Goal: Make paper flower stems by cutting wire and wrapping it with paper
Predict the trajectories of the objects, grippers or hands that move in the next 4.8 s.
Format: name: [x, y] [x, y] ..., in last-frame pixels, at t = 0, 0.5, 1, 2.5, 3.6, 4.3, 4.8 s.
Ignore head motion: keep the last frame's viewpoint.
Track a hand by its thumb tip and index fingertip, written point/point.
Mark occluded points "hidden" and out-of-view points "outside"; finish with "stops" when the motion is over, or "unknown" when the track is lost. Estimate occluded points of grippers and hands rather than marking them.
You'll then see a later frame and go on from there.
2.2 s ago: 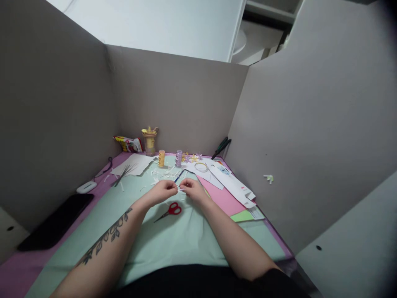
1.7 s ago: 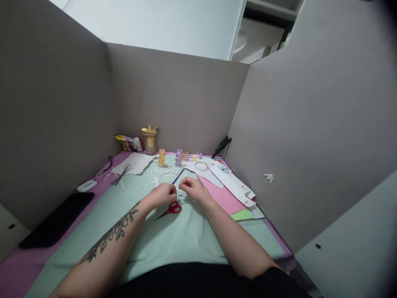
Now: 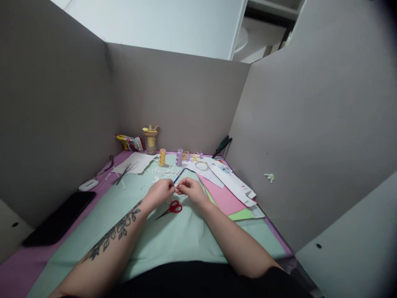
left hand: [173, 188]/[174, 191] [172, 182]/[173, 185] [174, 184]/[174, 187] [177, 196]/[178, 199] [172, 180]/[171, 183] [173, 178]/[171, 181] [178, 192]/[178, 194]
right hand: [178, 186]/[179, 187] [178, 185]/[179, 185] [177, 187]/[179, 189] [185, 182]/[186, 185] [182, 185]/[180, 186] stops

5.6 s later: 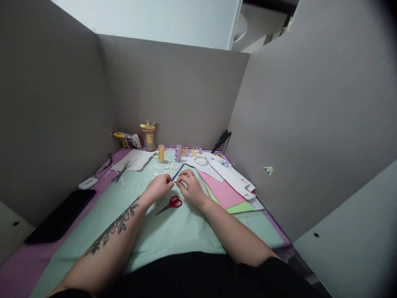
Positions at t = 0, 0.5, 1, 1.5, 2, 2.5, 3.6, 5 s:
left hand: [172, 184]/[171, 186] [174, 175]/[170, 177] [173, 173]/[169, 177] [174, 173]/[169, 177] [177, 178]/[173, 182] [178, 179]/[176, 182] [174, 192]/[175, 195] [175, 178]/[173, 180]

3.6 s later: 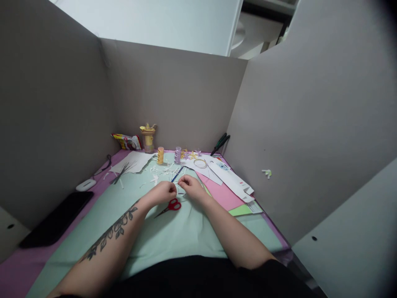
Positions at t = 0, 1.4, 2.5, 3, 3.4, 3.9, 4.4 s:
left hand: [173, 194]/[175, 197] [175, 180]/[173, 182] [177, 181]/[176, 184] [176, 184]/[176, 186] [176, 181]/[175, 184] [176, 183]/[176, 185] [175, 196]/[176, 200]

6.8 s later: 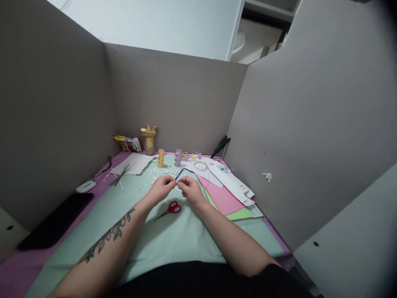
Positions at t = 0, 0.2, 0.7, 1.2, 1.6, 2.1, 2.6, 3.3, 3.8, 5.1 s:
left hand: [176, 182]/[174, 187] [177, 183]/[174, 187] [177, 198]/[176, 202] [175, 189]/[174, 192] [176, 183]/[172, 186] [175, 181]/[173, 184] [177, 183]/[175, 187] [152, 172]/[145, 161] [118, 173]/[95, 165] [178, 183]/[180, 179]
right hand: [178, 183]/[180, 184] [178, 184]/[179, 184] [180, 189]/[179, 190] [179, 188]/[177, 189] [182, 183]/[180, 184] [183, 182]/[182, 176] [179, 183]/[180, 183] [184, 179]/[186, 181] stops

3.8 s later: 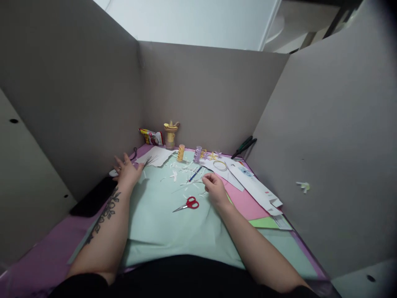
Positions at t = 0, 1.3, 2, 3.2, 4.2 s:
left hand: [143, 162]/[125, 153] [198, 178]/[200, 175] [198, 180]/[198, 183] [198, 178]/[197, 181] [199, 182]/[198, 184]

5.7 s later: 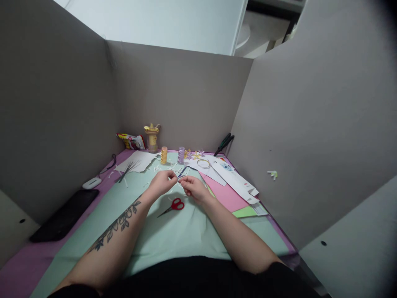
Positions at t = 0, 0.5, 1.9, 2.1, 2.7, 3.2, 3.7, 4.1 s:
left hand: [176, 179]/[176, 182] [177, 179]/[177, 182] [174, 179]/[174, 183] [175, 179]/[175, 182] [178, 181]/[177, 184] [178, 196]/[179, 199] [176, 183]/[176, 186] [176, 178]/[175, 182]

